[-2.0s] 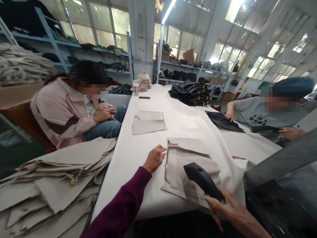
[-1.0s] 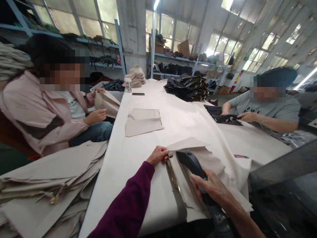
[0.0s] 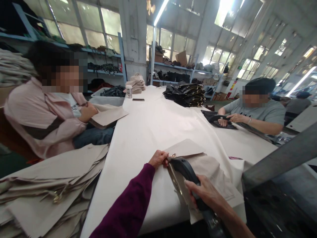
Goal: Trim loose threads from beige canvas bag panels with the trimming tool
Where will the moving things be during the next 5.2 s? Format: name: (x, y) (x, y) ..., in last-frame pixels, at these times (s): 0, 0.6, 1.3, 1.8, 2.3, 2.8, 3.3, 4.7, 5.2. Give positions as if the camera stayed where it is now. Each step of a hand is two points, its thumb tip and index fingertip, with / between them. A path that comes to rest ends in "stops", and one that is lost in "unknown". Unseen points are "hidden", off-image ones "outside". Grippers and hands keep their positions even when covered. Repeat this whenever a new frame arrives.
black handheld thread trimmer with hose: (189, 175) (201, 166) (214, 174) (208, 175) (224, 175) (246, 198) (203, 183) (211, 151) (231, 169)
beige canvas bag panel with gold zipper: (196, 174) (194, 172) (194, 174) (195, 186) (183, 185) (186, 188) (183, 187) (183, 163) (188, 170)
left hand: (170, 152)/(169, 159) (172, 153)/(171, 160) (178, 159)/(175, 163) (178, 163)/(176, 165) (168, 151)/(168, 156) (171, 155)/(170, 154) (170, 155)/(171, 159) (179, 169)/(185, 168) unknown
right hand: (185, 180)/(190, 189) (196, 170)/(200, 182) (211, 184)/(218, 199) (204, 181)/(209, 191) (221, 184)/(227, 197) (244, 210)/(251, 229) (202, 196)/(204, 201) (204, 148)/(204, 153) unknown

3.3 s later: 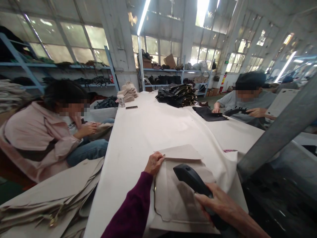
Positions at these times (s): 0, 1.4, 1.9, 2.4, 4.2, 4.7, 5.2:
black handheld thread trimmer with hose: (195, 181) (202, 147) (221, 162) (255, 189) hidden hidden (250, 213)
beige canvas bag panel with gold zipper: (179, 188) (179, 164) (184, 170) (191, 179) hidden hidden (194, 209)
left hand: (164, 158)/(165, 162) (176, 171)/(182, 169) unknown
right hand: (195, 193)/(198, 199) (196, 146)/(197, 151) unknown

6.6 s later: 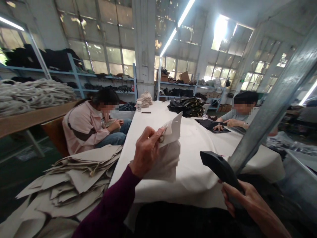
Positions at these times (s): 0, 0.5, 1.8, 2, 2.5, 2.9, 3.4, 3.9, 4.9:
black handheld thread trimmer with hose: (224, 171) (224, 195) (189, 181) (188, 171) (167, 168) (153, 166) (154, 168) (163, 158) (167, 150)
beige canvas bag panel with gold zipper: (164, 151) (159, 162) (158, 161) (159, 161) (161, 160) (158, 158) (158, 158) (163, 167) (159, 170)
left hand: (160, 139)/(167, 129) (171, 183)/(175, 177) (167, 184)/(171, 177) (164, 183)/(170, 176) (144, 164)/(145, 168) (141, 163)/(144, 163) (140, 164)/(143, 163) (144, 165)/(147, 168) (156, 163)/(158, 164)
right hand: (220, 182)/(224, 195) (222, 210)/(230, 223) (188, 189)/(194, 197) (186, 177)/(191, 186) (166, 176)/(170, 179) (150, 171)/(154, 175) (154, 175)/(158, 178) (160, 162)/(164, 168) (163, 150)/(164, 153)

